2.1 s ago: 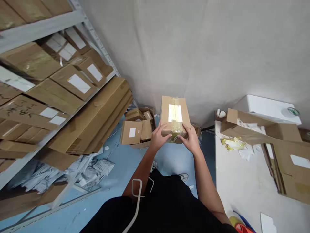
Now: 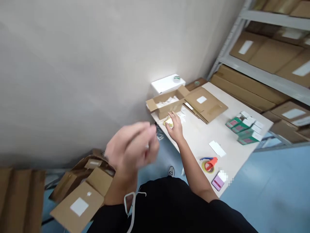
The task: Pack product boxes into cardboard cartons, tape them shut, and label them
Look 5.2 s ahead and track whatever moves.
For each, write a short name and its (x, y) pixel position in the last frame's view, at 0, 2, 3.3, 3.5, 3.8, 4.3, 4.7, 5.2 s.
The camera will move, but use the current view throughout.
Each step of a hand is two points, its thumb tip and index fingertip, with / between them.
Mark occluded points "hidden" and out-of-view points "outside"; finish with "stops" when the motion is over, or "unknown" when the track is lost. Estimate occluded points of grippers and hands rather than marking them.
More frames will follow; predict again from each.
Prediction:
orange and blue tape dispenser: (209, 164) (221, 135) (209, 110) (196, 99) (176, 88) (164, 84) stops
left hand: (149, 146)/(146, 130) (216, 121)/(219, 119) (197, 103)/(202, 91) (180, 86)/(178, 75) (156, 79)/(153, 72) (140, 81)/(139, 77) (161, 81)/(161, 76) (201, 99)/(205, 96)
right hand: (167, 123)/(168, 112) (215, 136)/(221, 134) (205, 110)/(207, 112) (193, 101)/(195, 101) (173, 91)/(175, 90) (161, 86)/(162, 85) (171, 85)/(173, 80) (205, 110)/(208, 107)

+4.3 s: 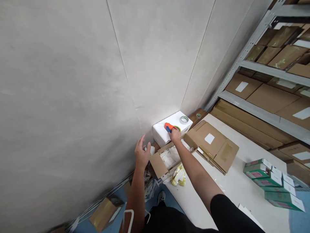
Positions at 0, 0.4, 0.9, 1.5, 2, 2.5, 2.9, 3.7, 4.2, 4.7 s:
small green and white product box: (284, 201) (284, 201) (284, 201) (284, 201) (284, 201) (282, 192) (281, 192) (248, 187) (224, 196) (228, 195)
left hand: (149, 142)/(146, 135) (177, 139)/(176, 132) (238, 169)/(240, 161) (276, 201)/(278, 193) (290, 207)/(293, 199) (280, 201)/(281, 190) (279, 197)/(281, 189) (246, 186)/(247, 183) (219, 193)/(223, 192) (225, 196)/(227, 189)
right hand: (170, 132)/(171, 131) (186, 136)/(187, 130) (240, 179)/(242, 172) (290, 217)/(295, 210) (299, 212)/(306, 206) (283, 200)/(287, 193) (284, 199)/(283, 192) (253, 194)/(251, 187) (227, 207)/(226, 196) (229, 205)/(231, 193)

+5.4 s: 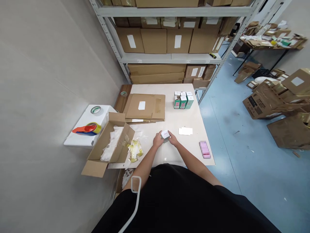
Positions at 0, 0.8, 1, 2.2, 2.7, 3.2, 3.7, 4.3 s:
left hand: (164, 139)/(161, 131) (164, 138)/(166, 134) (164, 139)/(166, 134) (162, 131)/(162, 132) (160, 134)/(160, 131) (161, 136)/(161, 131) (163, 141)/(162, 132) (163, 142)/(161, 132)
right hand: (168, 139)/(167, 131) (168, 142)/(167, 133) (168, 143)/(167, 133) (167, 144)/(166, 135) (164, 137)/(166, 138) (169, 140)/(169, 136) (163, 139)/(165, 135) (163, 136)/(166, 131)

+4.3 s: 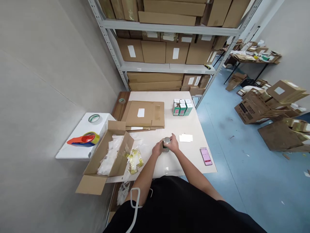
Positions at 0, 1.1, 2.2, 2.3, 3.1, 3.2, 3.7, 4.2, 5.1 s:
light green tumbler: (166, 142) (170, 125) (186, 129) (186, 130) (179, 135) (175, 136) (167, 139) (166, 144) hidden
left hand: (165, 150)/(163, 140) (174, 122)/(162, 107) (192, 126)/(166, 112) (192, 127)/(166, 113) (182, 134)/(177, 120) (178, 135)/(176, 123) (167, 140)/(168, 132) (167, 150)/(168, 142) (165, 145)/(163, 138)
right hand: (166, 144)/(169, 138) (173, 130)/(176, 113) (185, 143)/(197, 122) (186, 144)/(197, 123) (178, 147)/(184, 126) (176, 147)/(180, 127) (171, 148)/(169, 143) (170, 147)/(169, 142) (169, 154)/(167, 144)

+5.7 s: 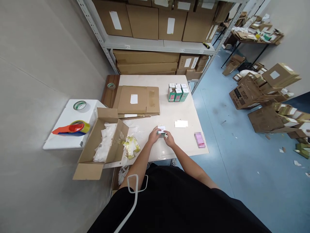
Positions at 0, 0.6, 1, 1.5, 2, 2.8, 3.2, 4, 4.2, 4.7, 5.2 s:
orange and blue tape dispenser: (72, 129) (72, 129) (72, 129) (72, 129) (78, 131) (153, 123) (177, 134) (185, 143) stops
small green and white product box: (161, 131) (150, 124) (144, 121) stops
left hand: (160, 134)/(162, 130) (148, 129)/(149, 122) (143, 127)/(142, 119) (108, 130)/(95, 122) (59, 157)/(41, 156) (126, 122)/(124, 117) (158, 123)/(158, 118) (149, 128)/(148, 122) (126, 118)/(126, 116) (117, 106)/(117, 105) (121, 107)/(120, 106)
right hand: (165, 138)/(163, 130) (153, 132)/(151, 123) (148, 129)/(146, 120) (125, 133)/(120, 129) (81, 138)/(79, 135) (154, 129)/(154, 128) (180, 139)/(178, 136) (164, 126)/(163, 119) (152, 119)/(152, 112) (143, 107)/(142, 104) (146, 115)/(145, 111)

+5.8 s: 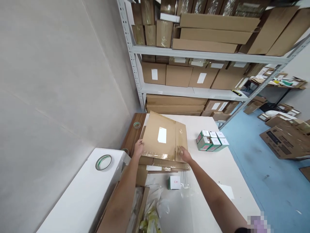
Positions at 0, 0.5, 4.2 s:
foldable cardboard carton with white label: (165, 137) (179, 124) outside
left hand: (144, 142)/(145, 140) (152, 139)/(149, 135) outside
right hand: (180, 152)/(179, 146) (213, 138)/(212, 132) outside

